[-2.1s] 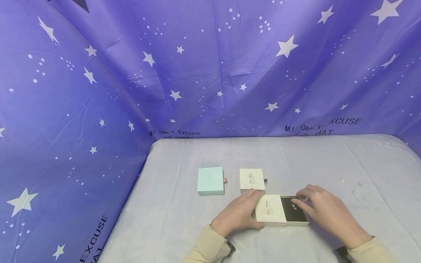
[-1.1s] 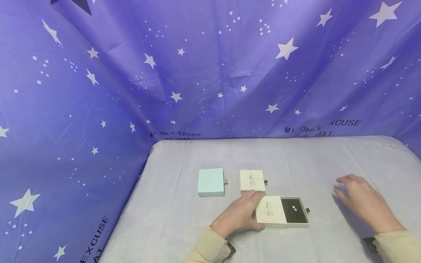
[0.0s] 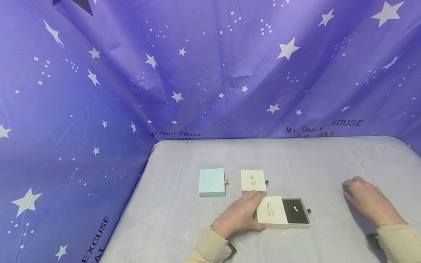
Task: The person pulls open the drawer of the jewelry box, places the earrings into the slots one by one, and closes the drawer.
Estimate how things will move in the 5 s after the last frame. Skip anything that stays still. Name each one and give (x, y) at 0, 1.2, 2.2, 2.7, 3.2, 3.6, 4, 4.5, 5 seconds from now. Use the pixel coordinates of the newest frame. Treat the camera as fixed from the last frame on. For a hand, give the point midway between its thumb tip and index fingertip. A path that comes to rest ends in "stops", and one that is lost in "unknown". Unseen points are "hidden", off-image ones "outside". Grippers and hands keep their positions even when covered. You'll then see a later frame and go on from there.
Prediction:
small silver earring: hidden (348, 191) (344, 193) (338, 192) (331, 190) (321, 192) (313, 191) (302, 198) (290, 206)
right hand: (353, 189) (359, 194) (355, 194) (348, 193) (340, 191) (331, 195) (322, 194) (310, 200) (297, 208)

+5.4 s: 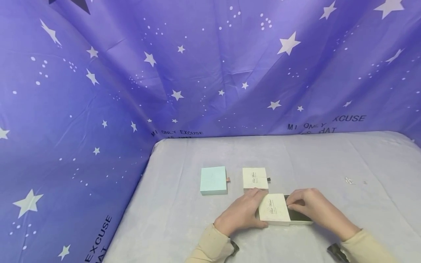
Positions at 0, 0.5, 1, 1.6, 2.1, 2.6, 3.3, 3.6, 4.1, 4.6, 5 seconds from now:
cream jewelry box with drawer: (283, 209) (283, 209) (283, 209) (285, 209) (285, 209) (285, 209) (285, 209) (283, 209) (280, 209) (277, 209) (274, 209)
right hand: (293, 209) (291, 211) (292, 209) (311, 201) (319, 202) (318, 207) (315, 207) (310, 206) (305, 207) (299, 207) (293, 208)

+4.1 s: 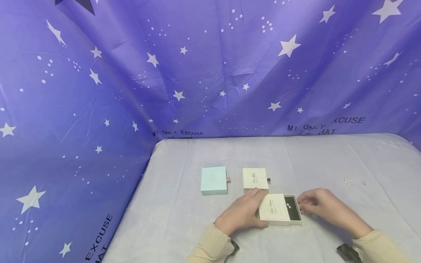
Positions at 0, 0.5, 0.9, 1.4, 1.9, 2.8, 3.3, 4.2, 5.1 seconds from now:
cream jewelry box with drawer: (280, 209) (276, 209) (274, 209) (275, 209) (276, 210) (293, 198) (298, 189) (301, 183) (298, 182)
left hand: (274, 210) (274, 211) (274, 210) (274, 210) (277, 212) (293, 200) (297, 191) (300, 186) (294, 185)
right hand: (305, 207) (299, 207) (292, 208) (289, 202) (287, 210) (305, 199) (309, 191) (312, 185) (299, 182)

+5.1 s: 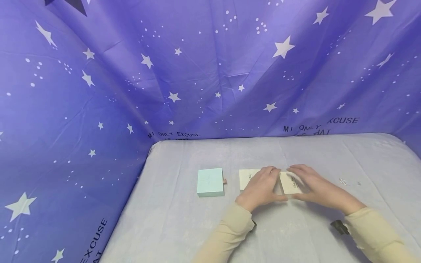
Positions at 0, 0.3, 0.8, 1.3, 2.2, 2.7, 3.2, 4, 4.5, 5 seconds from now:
cream jewelry box with drawer: (249, 180) (249, 180) (249, 180) (253, 181) (254, 180) (256, 184) (259, 191) (266, 207) (265, 208) (265, 210)
left hand: (290, 186) (280, 184) (266, 185) (257, 184) (256, 183) (258, 185) (261, 194) (267, 210) (267, 212) (266, 214)
right hand: (295, 183) (288, 182) (277, 183) (268, 184) (266, 183) (269, 185) (273, 194) (279, 209) (279, 212) (283, 207)

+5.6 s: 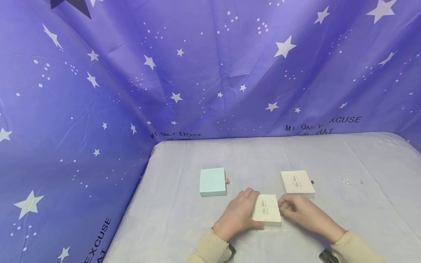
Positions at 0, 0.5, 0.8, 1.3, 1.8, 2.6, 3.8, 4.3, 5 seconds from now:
cream jewelry box with drawer: (266, 210) (268, 209) (271, 209) (277, 209) stops
right hand: (284, 211) (290, 213) (295, 212) (307, 211) (309, 210) (323, 194) (347, 180) stops

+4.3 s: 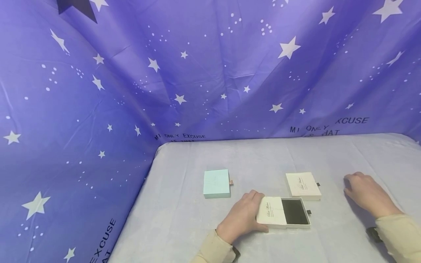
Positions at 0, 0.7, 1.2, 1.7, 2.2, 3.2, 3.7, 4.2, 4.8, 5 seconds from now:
small silver earring: hidden (347, 183) (347, 183) (346, 183) (342, 183) (319, 187) (306, 193) (296, 200) (290, 204) (289, 204)
right hand: (355, 185) (357, 184) (358, 184) (356, 183) (352, 184) (327, 190) (316, 196) (305, 203) (299, 207) (298, 208)

